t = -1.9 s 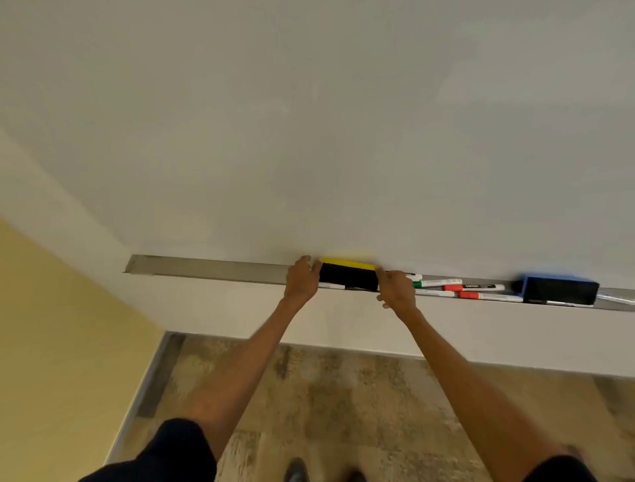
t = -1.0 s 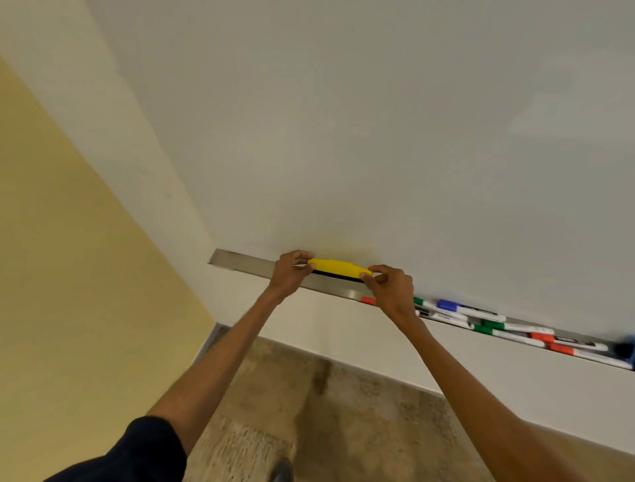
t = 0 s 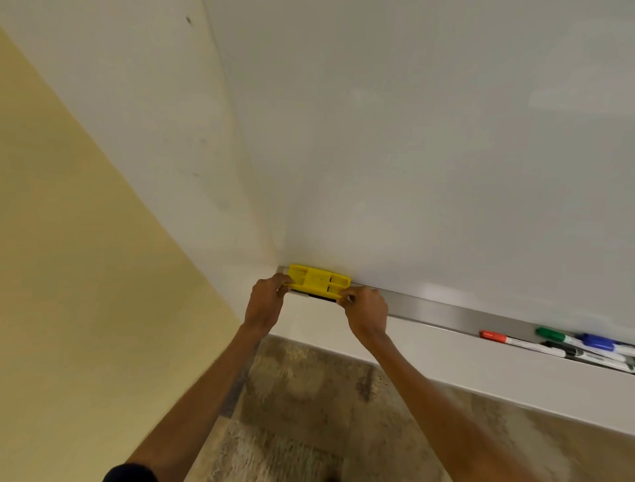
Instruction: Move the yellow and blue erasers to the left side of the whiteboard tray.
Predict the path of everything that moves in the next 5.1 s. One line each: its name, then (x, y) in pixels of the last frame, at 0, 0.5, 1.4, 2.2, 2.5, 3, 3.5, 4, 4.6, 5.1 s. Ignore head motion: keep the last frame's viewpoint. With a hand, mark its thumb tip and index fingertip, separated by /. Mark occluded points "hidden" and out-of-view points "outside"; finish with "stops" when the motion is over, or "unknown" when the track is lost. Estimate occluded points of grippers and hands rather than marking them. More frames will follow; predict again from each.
blue eraser: outside outside outside outside outside outside (504, 319) (395, 300) (384, 298) (385, 299)
left hand: (286, 286)/(291, 281) (348, 293)/(326, 271) outside outside outside outside (476, 337)/(475, 318) (364, 309)/(365, 300) (343, 313)/(349, 310) (507, 330)/(503, 323)
right hand: (341, 300)/(340, 293) (397, 298)/(405, 287) outside outside outside outside (539, 347)/(550, 334) (420, 320)/(433, 314) (415, 323)/(414, 310) (600, 350)/(592, 342)

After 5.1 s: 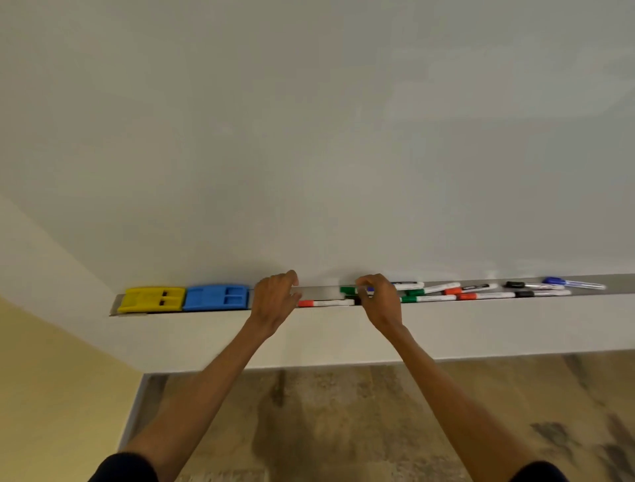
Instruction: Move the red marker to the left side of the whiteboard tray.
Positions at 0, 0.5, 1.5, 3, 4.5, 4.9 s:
red marker: (325, 303) (335, 303) (412, 287) (303, 294) (264, 290) (264, 290)
red marker with black label: (470, 289) (470, 289) (465, 290) (478, 287) (274, 297) (269, 301)
red marker: (486, 295) (486, 295) (477, 297) (499, 301) (272, 305) (269, 307)
left hand: (296, 293)/(291, 289) (328, 306)/(327, 296) (415, 289)/(413, 287) (303, 300)/(307, 296) (236, 307)/(239, 290) (258, 308)/(257, 291)
right hand: (363, 290)/(358, 286) (441, 302)/(436, 296) (490, 298)/(483, 290) (499, 306)/(489, 288) (282, 311)/(282, 300) (279, 302)/(277, 298)

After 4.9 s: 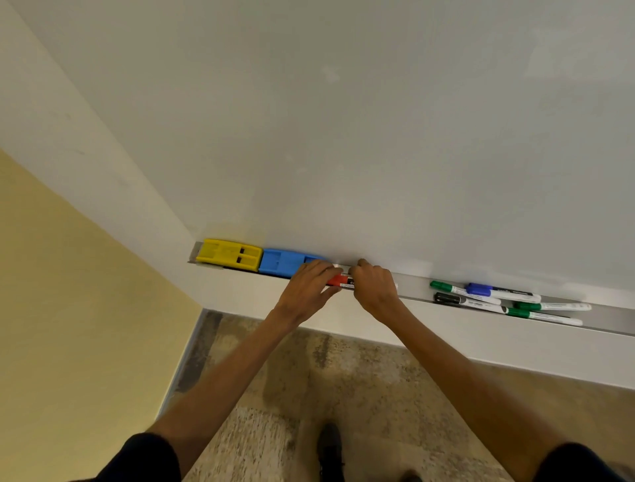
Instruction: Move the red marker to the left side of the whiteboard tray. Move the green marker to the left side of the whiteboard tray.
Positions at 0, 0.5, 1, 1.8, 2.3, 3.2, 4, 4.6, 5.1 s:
red marker: (343, 268) (351, 279) (352, 278) (360, 279) stops
red marker with black label: (347, 280) (354, 269) stops
red marker: (347, 286) (351, 285) (352, 284) (363, 287) stops
green marker: (464, 293) (464, 293) (464, 293) (464, 293) (483, 297) (484, 297) (487, 295) (434, 277) (347, 282)
green marker: (553, 306) (553, 306) (553, 306) (553, 306) (553, 306) (555, 306) (578, 319) (592, 303) (442, 287)
green marker: (545, 317) (545, 317) (545, 317) (545, 317) (545, 317) (543, 316) (548, 318) (592, 313) (443, 291)
left hand: (338, 288)/(338, 268) (328, 276)/(330, 263) (331, 285)/(331, 270) (431, 291)/(441, 282) (454, 300)/(459, 292) (447, 303)/(459, 293) (452, 301)/(467, 292) (405, 289)/(416, 277) (329, 294)/(330, 281)
right hand: (358, 283)/(356, 278) (375, 273)/(372, 265) (373, 288)/(370, 272) (529, 305)/(521, 297) (572, 324)/(565, 318) (562, 320)/(553, 309) (575, 322)/(568, 313) (599, 318)/(593, 306) (453, 298)/(444, 286)

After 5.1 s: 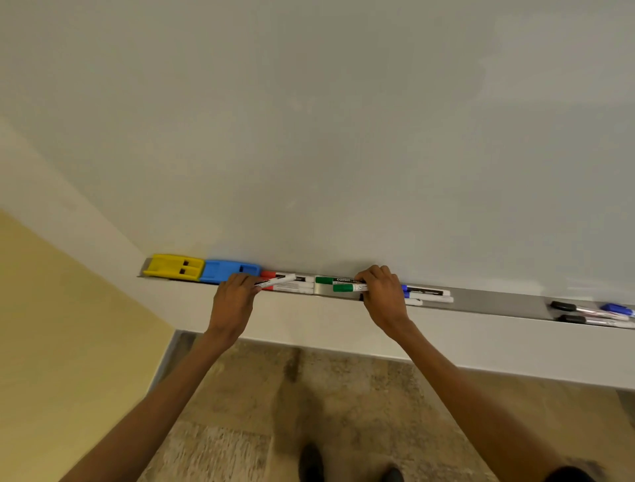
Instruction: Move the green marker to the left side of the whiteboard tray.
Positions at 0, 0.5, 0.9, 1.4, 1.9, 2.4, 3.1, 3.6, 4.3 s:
green marker: (268, 283) (264, 287) (282, 282) (311, 278) (343, 282) (336, 287) stops
green marker: (342, 281) (339, 282) (340, 280) (336, 293) stops
green marker: (357, 287) (352, 290) (350, 289) (376, 292) (430, 321) (442, 327) (469, 333) (372, 279) (334, 280)
black marker: (411, 302) (411, 302) (411, 302) (411, 302) (411, 302) (394, 300) (397, 298) (307, 274) (291, 290)
left hand: (254, 296)/(255, 284) (252, 296)/(252, 286) (272, 287)/(276, 278) (296, 283)/(302, 277) (327, 289)/(334, 285) (363, 296)/(372, 292) (385, 292)/(384, 295) (294, 280)/(292, 278) (279, 297)/(277, 292)
right hand: (367, 293)/(359, 283) (359, 298)/(355, 285) (357, 296)/(355, 284) (384, 299)/(377, 284) (433, 330)/(433, 316) (447, 336)/(446, 322) (471, 340)/(471, 330) (381, 282)/(376, 281) (343, 298)/(341, 277)

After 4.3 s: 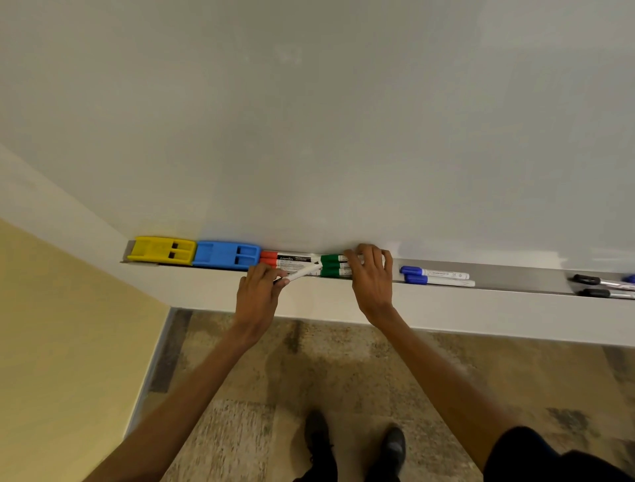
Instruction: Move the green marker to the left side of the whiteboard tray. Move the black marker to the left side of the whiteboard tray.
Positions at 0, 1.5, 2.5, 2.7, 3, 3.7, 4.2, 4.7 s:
black marker: (298, 273) outside outside outside outside (532, 283) (495, 276) (529, 266)
black marker: (604, 282) (604, 282) (622, 287) (624, 287) (611, 285) (554, 273) (520, 285) (524, 286)
black marker: (610, 294) (604, 294) (606, 289) (616, 285) (595, 283) (538, 277) (509, 288) (529, 296)
left hand: (284, 281)/(281, 275) (509, 281)/(514, 273) (538, 271)/(539, 269) (527, 274)/(526, 270) (501, 281)/(497, 277) (440, 286)/(435, 278) (428, 279)/(420, 272) (463, 269)/(465, 263)
right hand: (353, 278)/(351, 256) outside/(631, 290) (634, 292)/(621, 278) (628, 292)/(628, 277) (612, 291)/(611, 282) (556, 283)/(546, 268) (519, 295)/(510, 280) (537, 297)/(534, 280)

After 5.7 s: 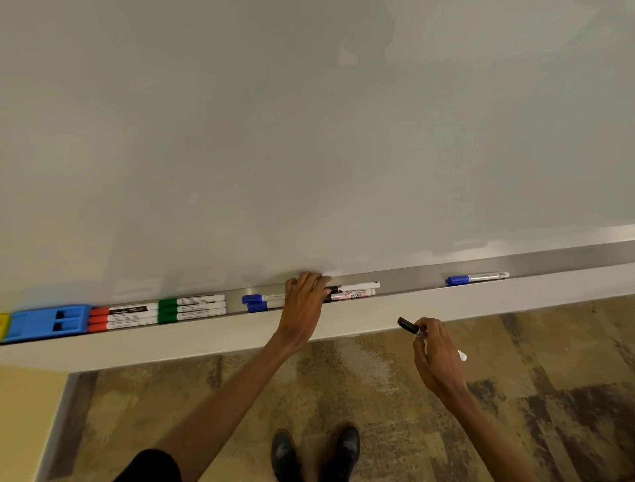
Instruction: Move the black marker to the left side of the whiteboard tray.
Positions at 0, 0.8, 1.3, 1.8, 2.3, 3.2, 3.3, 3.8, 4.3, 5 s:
black marker: (350, 295) (350, 295) (350, 295) (350, 295) (350, 295) (350, 295) (350, 295) (332, 297) (370, 288) (488, 337)
black marker: (430, 338) (394, 312) (379, 304) (368, 301) (281, 295) (261, 307) stops
pair of blue markers: (271, 301) (278, 298) (277, 305) (273, 306) (179, 309) (169, 321) (182, 312) (269, 290) (316, 284) (433, 276)
left hand: (322, 290)/(328, 283) (285, 310)/(282, 304) (278, 309)/(280, 304) (273, 305)/(280, 296) (179, 313)/(186, 298) (168, 328)/(175, 315) (183, 319)/(191, 306) (266, 293)/(274, 284) (311, 287)/(319, 279) (419, 283)/(419, 287)
right hand: (418, 336)/(417, 331) (387, 312)/(386, 305) (376, 306)/(375, 299) (366, 304)/(364, 296) (284, 297)/(276, 288) (288, 295)/(282, 288) (307, 291)/(303, 288) (339, 300)/(337, 292) (374, 294)/(370, 284) (485, 347)/(486, 334)

